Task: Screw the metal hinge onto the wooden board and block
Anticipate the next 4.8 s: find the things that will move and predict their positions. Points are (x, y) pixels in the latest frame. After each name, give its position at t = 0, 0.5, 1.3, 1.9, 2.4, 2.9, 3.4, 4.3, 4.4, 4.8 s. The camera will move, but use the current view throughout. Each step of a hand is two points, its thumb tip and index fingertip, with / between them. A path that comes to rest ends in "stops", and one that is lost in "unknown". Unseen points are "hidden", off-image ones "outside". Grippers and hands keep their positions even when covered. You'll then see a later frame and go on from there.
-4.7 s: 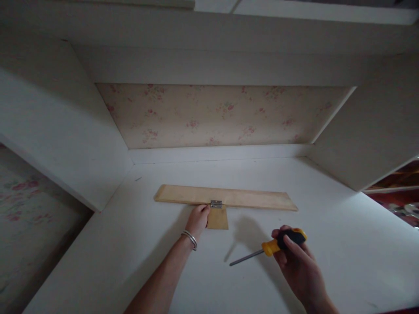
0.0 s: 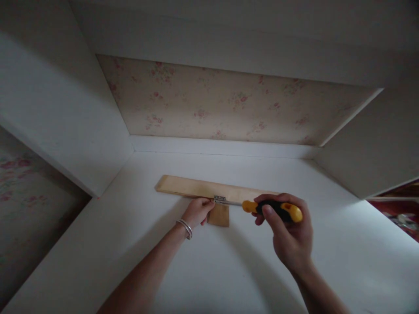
yellow and black screwdriver: (257, 208) (229, 198) (211, 188) (212, 187) (217, 189) (220, 184) (223, 191) (219, 181) stops
right hand: (265, 209)/(277, 201) (232, 197)/(238, 185) (203, 183)/(209, 169) (203, 183)/(208, 163) (205, 181)/(216, 165) (211, 182)/(205, 159) (221, 188)/(221, 177) (217, 182)/(216, 167) (210, 173)/(220, 162) (209, 168)/(220, 160)

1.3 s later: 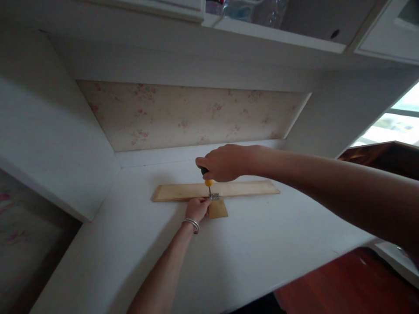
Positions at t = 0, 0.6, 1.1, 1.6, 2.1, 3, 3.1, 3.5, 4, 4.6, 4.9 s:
yellow and black screwdriver: (208, 181) (209, 180) (213, 181) (215, 177) (218, 182) (213, 175) stops
right hand: (201, 177)/(203, 166) (201, 177)/(202, 162) (203, 176)/(208, 163) (208, 176)/(199, 159) (216, 179)/(214, 172) (212, 175)/(208, 165) (205, 169)/(211, 161) (203, 165)/(210, 159) (210, 169)/(206, 161) (211, 173)/(204, 161) (208, 169)/(204, 160)

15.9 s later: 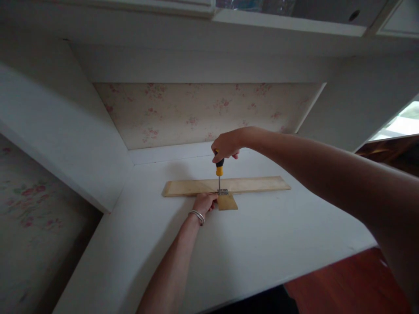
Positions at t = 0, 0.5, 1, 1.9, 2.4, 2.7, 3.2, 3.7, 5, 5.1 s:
yellow and black screwdriver: (219, 170) (218, 170) (222, 173) (220, 170) (219, 171) (221, 172) (219, 169) (221, 164) (264, 177) (272, 182)
right hand: (213, 164)/(219, 158) (215, 169)/(217, 159) (214, 170)/(212, 160) (212, 169)/(215, 158) (214, 169)/(221, 159) (208, 167)/(222, 160) (216, 176)/(223, 167) (214, 172)/(221, 164) (256, 178)/(254, 174) (262, 184)/(261, 180)

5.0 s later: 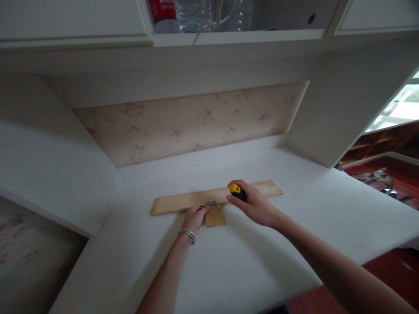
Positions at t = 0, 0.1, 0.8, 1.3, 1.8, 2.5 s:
yellow and black screwdriver: (238, 194) (247, 198) (285, 217) (306, 198) (293, 185) (285, 174)
wooden board with hinged block: (215, 197) (215, 197) (224, 196) (237, 178) (256, 156) (256, 155)
left hand: (208, 206)/(209, 213) (208, 206)/(208, 215) (180, 212)/(179, 194) (210, 194)/(202, 184) (239, 168)/(228, 163) (221, 193)/(221, 188)
right hand: (229, 196)/(229, 190) (237, 201)/(238, 196) (279, 225)/(270, 216) (300, 207)/(307, 198) (295, 195)/(296, 189) (290, 180)/(290, 176)

